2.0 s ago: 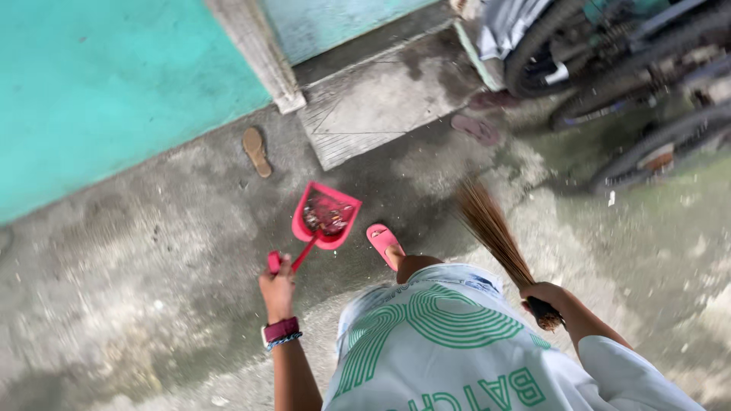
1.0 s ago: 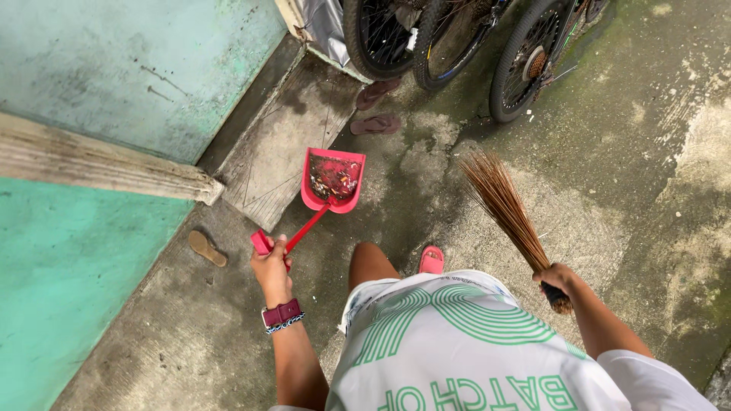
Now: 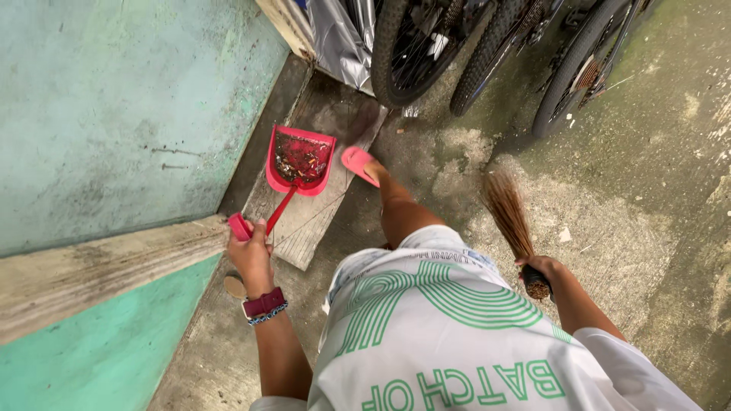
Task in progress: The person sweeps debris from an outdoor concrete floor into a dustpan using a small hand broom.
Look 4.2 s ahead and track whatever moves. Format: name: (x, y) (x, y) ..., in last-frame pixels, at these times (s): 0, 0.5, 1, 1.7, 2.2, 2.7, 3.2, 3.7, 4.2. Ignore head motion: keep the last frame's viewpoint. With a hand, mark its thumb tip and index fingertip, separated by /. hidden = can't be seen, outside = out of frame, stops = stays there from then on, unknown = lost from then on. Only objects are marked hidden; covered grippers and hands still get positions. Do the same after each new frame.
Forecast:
red long-handled dustpan: (299, 161) (334, 138) (373, 159) (369, 162) (367, 162) (372, 162) (356, 175) (350, 175) (349, 172)
brown stick hand broom: (512, 226) (461, 144) (463, 165) (443, 185) (423, 187) (444, 190) (462, 157) (427, 196) (382, 155)
silver foil wrapper: (410, 111) (410, 111) (391, 129) (363, 156) (359, 151) (369, 153) (348, 167) (337, 168) (336, 165)
left hand: (261, 220)/(253, 227) (290, 201)/(282, 204) (352, 149)/(346, 150) (348, 169)/(345, 172) (346, 167)/(345, 168) (349, 169)/(345, 172) (309, 196)/(303, 197) (309, 181)/(305, 183) (307, 184)/(303, 187)
right hand: (512, 259)/(516, 270) (465, 179)/(472, 167) (498, 202)/(498, 178) (478, 221)/(481, 199) (450, 224)/(454, 205) (446, 233)/(457, 219) (462, 198)/(474, 179) (463, 232)/(456, 204) (393, 197)/(402, 170)

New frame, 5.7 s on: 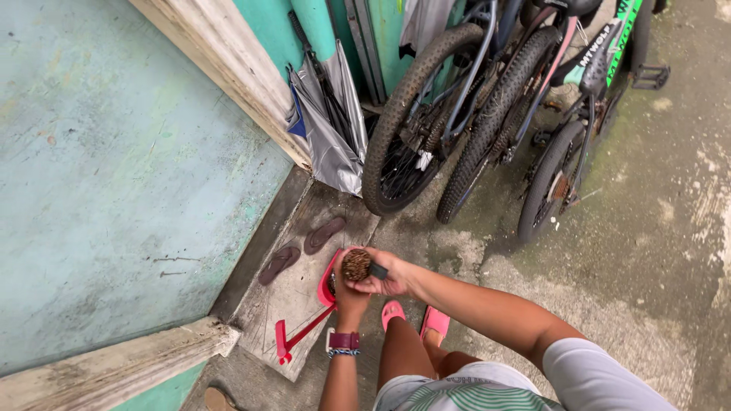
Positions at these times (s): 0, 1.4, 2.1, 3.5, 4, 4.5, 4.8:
red long-handled dustpan: (329, 283) (329, 283) (329, 283) (352, 283) (357, 291) (443, 300) (528, 319)
brown stick hand broom: (359, 266) (264, 148) (251, 84) (436, 276) (523, 370) outside outside
silver foil wrapper: hidden (332, 231) (332, 231) (354, 277) (362, 298) (465, 317) (572, 342)
left hand: (372, 274)/(348, 250) (254, 157)/(227, 157) (244, 83)/(214, 73) (303, 328)/(266, 318) (334, 307)/(334, 315) (446, 338)/(440, 341) (577, 362)/(562, 361)
right hand: (360, 247)/(346, 265) (377, 172)/(370, 156) (473, 298)/(473, 275) (458, 303)/(459, 311) (525, 410)/outside outside outside

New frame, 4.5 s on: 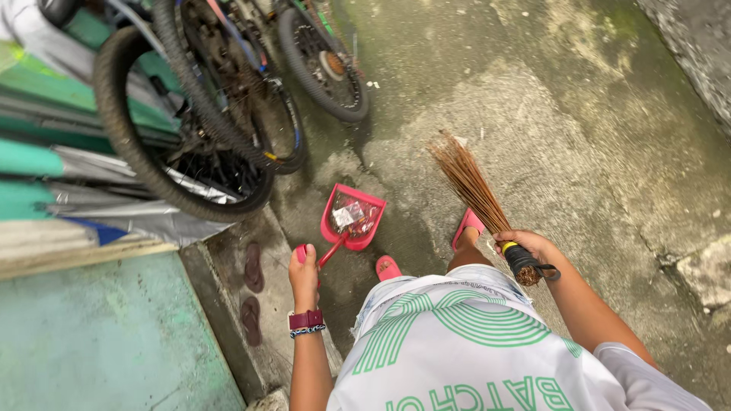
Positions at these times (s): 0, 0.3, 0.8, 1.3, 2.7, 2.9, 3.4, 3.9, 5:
red long-handled dustpan: (352, 217) (421, 156) (464, 128) (468, 123) (442, 132) (444, 131) (443, 131) (442, 131) (398, 144)
brown stick hand broom: (485, 205) (562, 186) (549, 161) (573, 202) (530, 181) (533, 143) (533, 164) (486, 174) (500, 155)
silver foil wrapper: (347, 215) (417, 152) (460, 125) (463, 121) (440, 134) (439, 132) (438, 131) hidden (387, 147)
left hand: (309, 247)/(313, 252) (387, 169)/(384, 178) (471, 105)/(462, 105) (477, 99)/(468, 103) (439, 91)/(432, 97) (439, 90)/(432, 97) (437, 90)/(431, 95) (431, 97)/(425, 102) (368, 124)/(362, 130)
right hand: (493, 234)/(492, 239) (558, 216)/(557, 221) (535, 191)/(547, 191) (600, 250)/(605, 226) (566, 225)/(562, 198) (552, 197)/(553, 173) (576, 209)/(569, 181) (531, 216)/(515, 189) (537, 198)/(534, 173)

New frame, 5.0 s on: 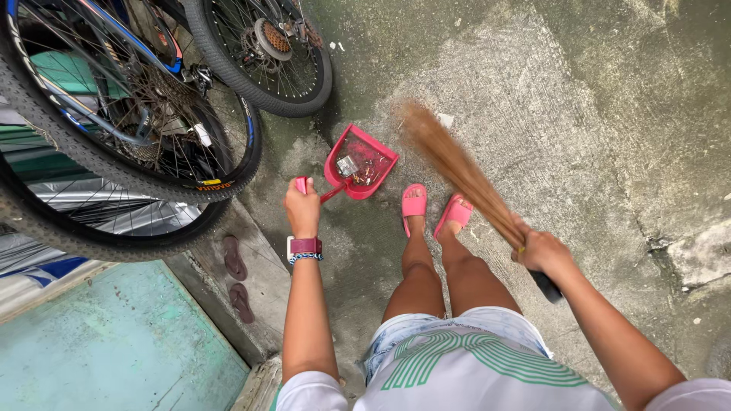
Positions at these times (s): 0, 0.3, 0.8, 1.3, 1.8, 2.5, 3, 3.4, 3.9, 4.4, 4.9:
red long-handled dustpan: (360, 162) (357, 161) (358, 163) (365, 178) (371, 185) outside outside outside outside outside outside
brown stick hand broom: (477, 192) (418, 198) (469, 187) (420, 188) (483, 181) (590, 24) outside outside outside outside outside
silver foil wrapper: (347, 166) (354, 160) (346, 164) (357, 171) (377, 123) (427, 5) outside outside outside hidden hidden
left hand: (309, 179)/(303, 181) (315, 168)/(310, 170) (312, 175)/(308, 178) (316, 196)/(313, 200) (316, 205)/(312, 206) (368, 56)/(359, 68) outside outside outside outside outside
right hand: (512, 258)/(515, 217) (443, 240)/(440, 217) (499, 257)/(503, 214) (470, 243)/(455, 211) (523, 247)/(522, 201) (591, 134)/(582, 130) outside outside outside outside outside

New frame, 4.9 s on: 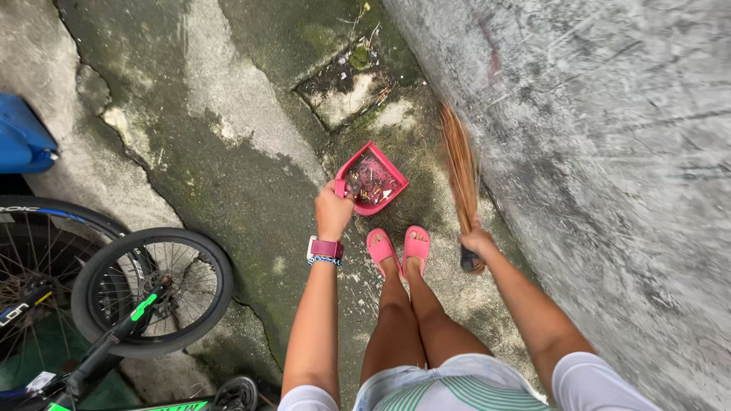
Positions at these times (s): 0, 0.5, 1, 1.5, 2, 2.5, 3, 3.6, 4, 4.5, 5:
red long-handled dustpan: (371, 179) (367, 172) (366, 172) (367, 173) (361, 173) (333, 147) (266, 86) (261, 71) (233, 58) (230, 77) (159, 29)
brown stick hand broom: (464, 185) (462, 215) (450, 233) (432, 231) (448, 213) (461, 153) (369, 150) (358, 148) (388, 97) (339, 135) (288, 0)
left hand: (349, 192)/(346, 188) (348, 187)/(345, 181) (348, 193)/(346, 187) (350, 191)/(347, 186) (351, 193)/(347, 188) (279, 192)/(279, 191) (250, 74)/(250, 75) (248, 65)/(247, 66) (184, 68)/(186, 78) (206, 90)/(209, 99) (127, 110)/(144, 125)
right hand: (456, 238)/(474, 214) (489, 279)/(498, 239) (487, 292)/(488, 259) (461, 279)/(459, 248) (464, 261)/(471, 235) (489, 214)/(493, 178) (379, 199)/(383, 171) (365, 189)/(372, 156) (413, 157)/(419, 120) (387, 180)/(378, 150) (342, 62)/(334, 12)

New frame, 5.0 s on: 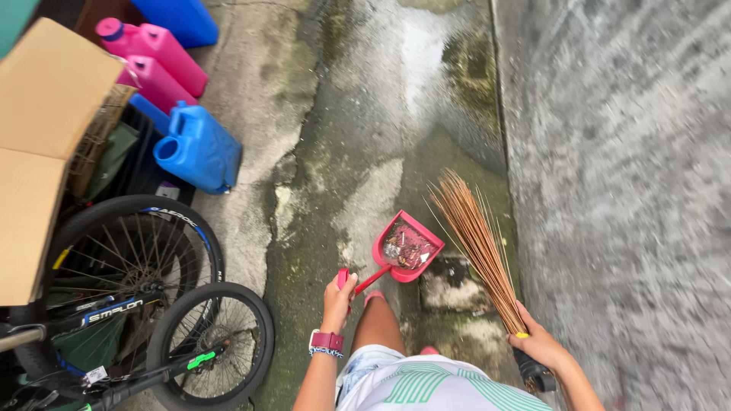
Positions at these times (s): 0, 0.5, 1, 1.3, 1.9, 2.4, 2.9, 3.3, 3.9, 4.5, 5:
red long-handled dustpan: (407, 247) (325, 138) (278, 62) (270, 13) outside outside outside outside outside outside outside
brown stick hand broom: (489, 272) (408, 160) (396, 84) (387, 22) outside outside outside outside outside outside outside
silver foil wrapper: (391, 251) (312, 144) (268, 71) (262, 21) outside outside outside hidden hidden hidden hidden
left hand: (353, 275)/(353, 287) (303, 167)/(294, 169) (257, 94)/(250, 97) (260, 43)/(252, 44) outside outside outside outside outside stops
right hand: (507, 337)/(515, 298) (417, 189)/(424, 175) (405, 105)/(409, 102) (396, 39)/(399, 39) outside outside outside outside outside outside outside

